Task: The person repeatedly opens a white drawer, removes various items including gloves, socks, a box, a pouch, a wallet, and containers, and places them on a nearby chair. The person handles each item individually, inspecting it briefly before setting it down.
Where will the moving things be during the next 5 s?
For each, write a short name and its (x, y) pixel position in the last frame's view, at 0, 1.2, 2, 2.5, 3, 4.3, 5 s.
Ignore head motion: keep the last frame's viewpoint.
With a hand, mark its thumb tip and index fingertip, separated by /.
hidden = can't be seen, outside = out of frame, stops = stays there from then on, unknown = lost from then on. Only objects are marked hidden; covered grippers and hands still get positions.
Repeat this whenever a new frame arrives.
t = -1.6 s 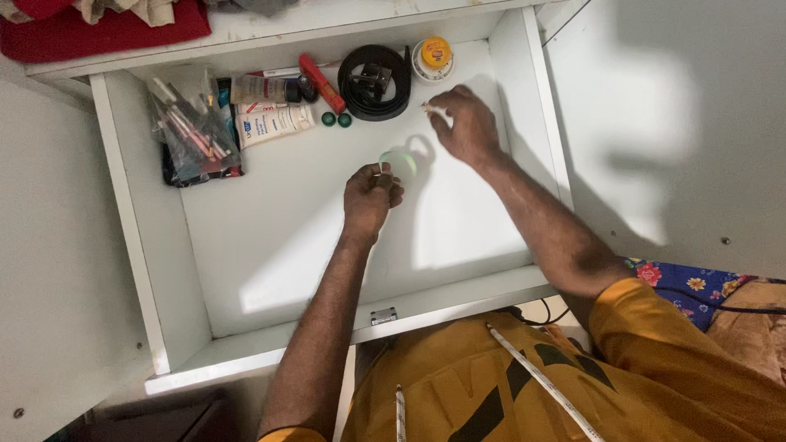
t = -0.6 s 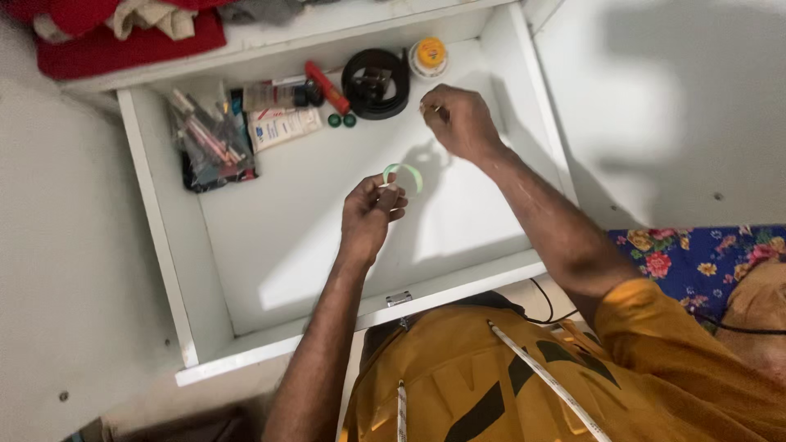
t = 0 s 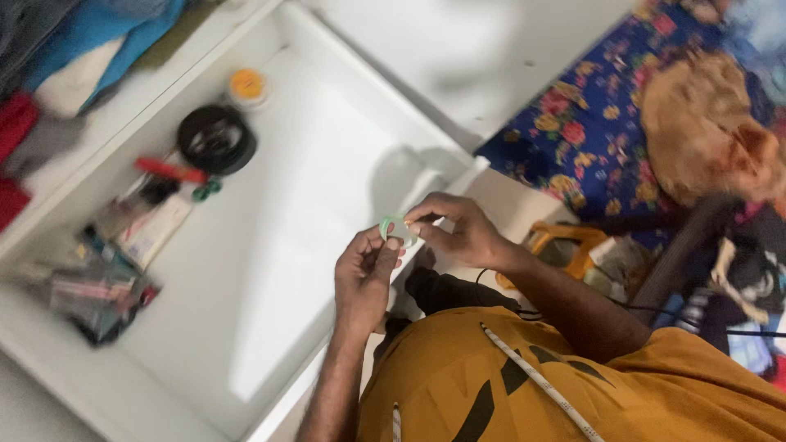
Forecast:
light green bangle: (397, 231) (759, 205) outside outside outside outside hidden
small gold trinket: (408, 222) (717, 221) hidden hidden hidden hidden hidden
left hand: (393, 243)/(395, 226) (690, 219)/(677, 213) (761, 269)/(756, 266) (756, 270)/(743, 264) (762, 273)/(745, 266) (699, 186)/(697, 176) (646, 192)/(631, 170)
right hand: (415, 230)/(410, 220) (717, 228)/(713, 223) outside outside outside (729, 175)/(735, 168) (647, 178)/(646, 165)

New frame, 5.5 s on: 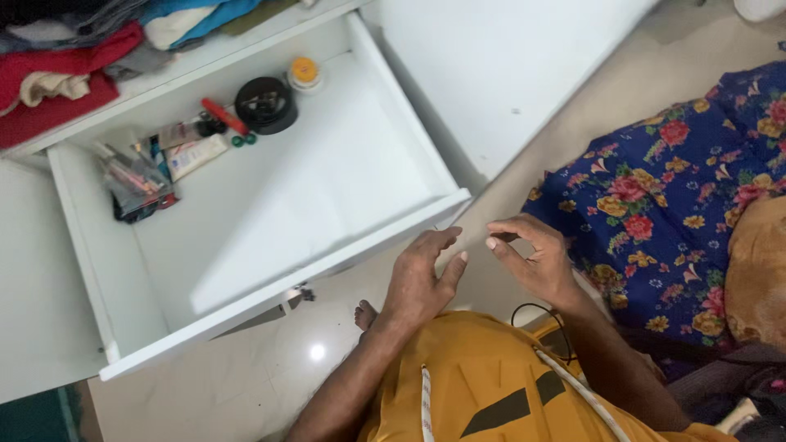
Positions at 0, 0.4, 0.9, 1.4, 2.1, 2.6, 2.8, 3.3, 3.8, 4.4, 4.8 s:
small yellow-lidded jar: (303, 70) (303, 70) (303, 70) (302, 67) (270, 95) (241, 179) (246, 183) (262, 187) (262, 191) (255, 183) (313, 184)
round white cream jar: (306, 80) (306, 80) (306, 80) (306, 80) (306, 80) (306, 80) (306, 80) (308, 76) (310, 79) (285, 123) (355, 166)
left hand: (463, 257)/(457, 230) (306, 235)/(302, 211) (275, 217)/(271, 201) (283, 197)/(276, 192) (266, 200)/(258, 188) (237, 181)/(249, 180) (241, 185)/(250, 183) (258, 189)/(266, 187) (257, 194)/(265, 191) (248, 189)/(244, 173) (305, 191)/(306, 170)
right hand: (492, 242)/(491, 225) (339, 211)/(337, 196) (294, 93)/(295, 74) (298, 81)/(305, 51) (269, 111)/(270, 80) (253, 194)/(227, 156) (273, 136)/(265, 96) (312, 102)/(313, 60) (311, 101)/(317, 58) (295, 157)/(287, 95) (353, 199)/(370, 142)

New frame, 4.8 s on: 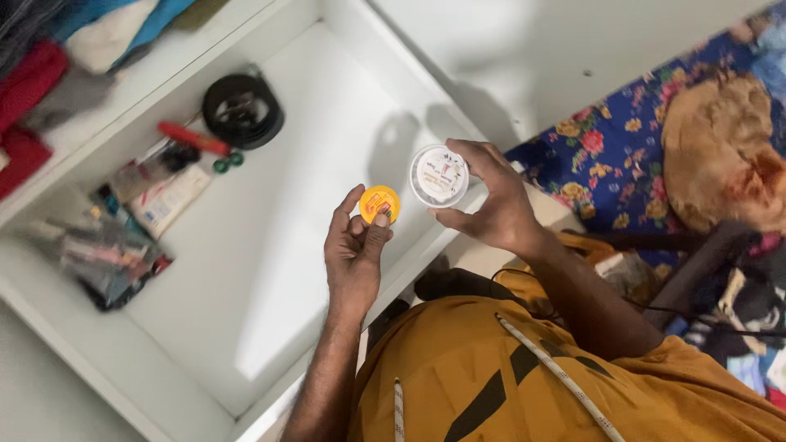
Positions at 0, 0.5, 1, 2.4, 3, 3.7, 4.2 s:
small yellow-lidded jar: (379, 205) (577, 174) (721, 185) outside outside (755, 376) (757, 374)
round white cream jar: (438, 176) (635, 169) (779, 206) outside outside outside (768, 398)
left hand: (383, 218)/(363, 190) (567, 189)/(548, 160) (705, 193)/(688, 173) outside outside (745, 372)/(746, 372) (750, 369)/(748, 366)
right hand: (439, 212)/(452, 145) (610, 203)/(655, 147) (726, 227)/outside outside outside (764, 390)/outside (742, 383)/(764, 422)

